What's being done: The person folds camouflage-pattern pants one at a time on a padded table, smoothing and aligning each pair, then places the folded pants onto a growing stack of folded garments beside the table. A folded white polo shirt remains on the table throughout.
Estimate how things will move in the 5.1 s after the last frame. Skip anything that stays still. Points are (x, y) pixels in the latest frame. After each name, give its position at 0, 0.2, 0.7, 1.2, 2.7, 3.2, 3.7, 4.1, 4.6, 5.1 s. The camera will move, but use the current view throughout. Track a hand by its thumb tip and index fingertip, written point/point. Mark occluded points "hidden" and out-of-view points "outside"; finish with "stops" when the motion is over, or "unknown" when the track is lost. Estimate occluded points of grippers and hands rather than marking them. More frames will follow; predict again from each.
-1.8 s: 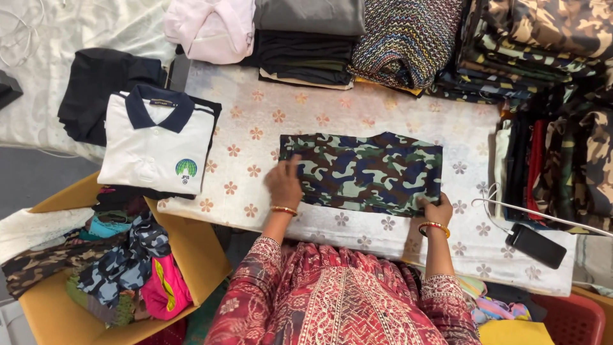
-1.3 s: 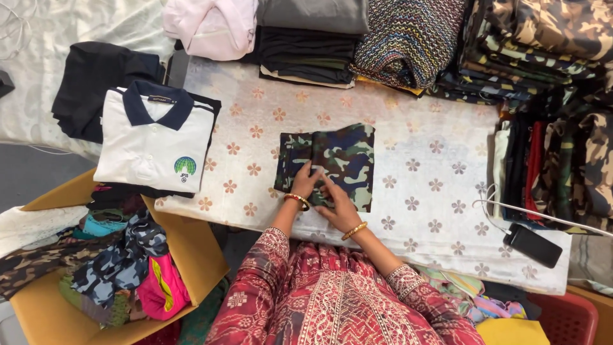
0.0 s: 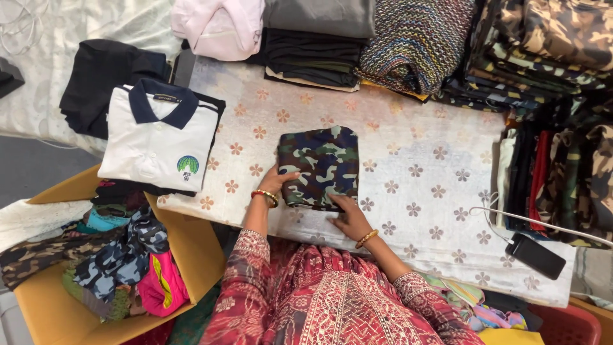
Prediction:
green and navy camouflage pants: (319, 168) (315, 164) (378, 182) (377, 179) (602, 310) outside outside outside outside outside
left hand: (298, 173)/(295, 161) (307, 167)/(301, 151) (388, 231)/(388, 204) (352, 185)/(351, 181) (339, 182)/(338, 172) stops
right hand: (329, 221)/(327, 195) (346, 212)/(348, 186) (422, 198)/(420, 194) (388, 192)/(408, 187) outside/(591, 341) unknown

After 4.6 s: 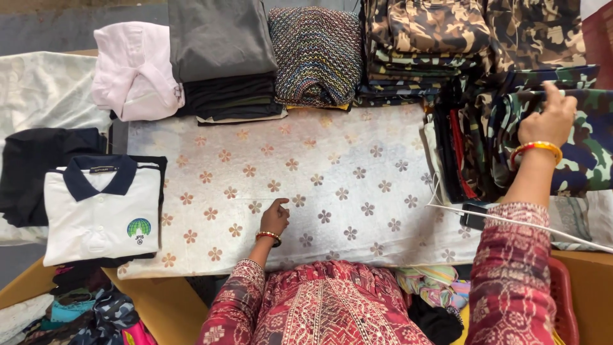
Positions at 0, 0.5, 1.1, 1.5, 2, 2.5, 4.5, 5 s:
green and navy camouflage pants: (567, 139) (567, 125) (561, 127) (559, 126) (559, 131) (569, 135) (542, 139) (507, 133)
left hand: (288, 211)/(288, 203) (289, 211)/(290, 204) (287, 208)/(289, 204) (287, 208)/(289, 204) (287, 209)/(289, 204) (287, 210)/(288, 206) (288, 218)/(290, 212) (225, 239)/(225, 233)
right hand: (541, 117)/(545, 93) (549, 98)/(551, 81) (556, 171)/outside (544, 158)/outside (562, 158)/outside (547, 98)/(547, 92) (521, 101)/(543, 97) unknown

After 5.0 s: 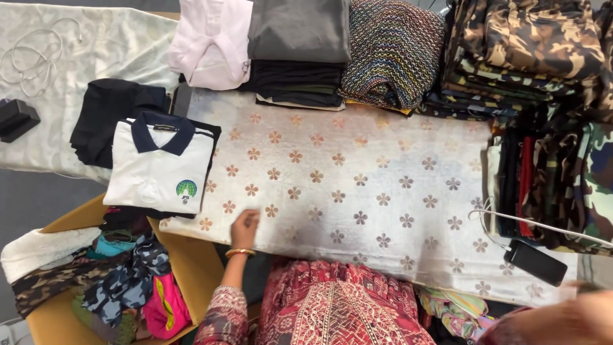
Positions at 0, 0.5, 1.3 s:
left hand: (257, 218)/(258, 213) (155, 255)/(148, 261) (201, 294)/(191, 306)

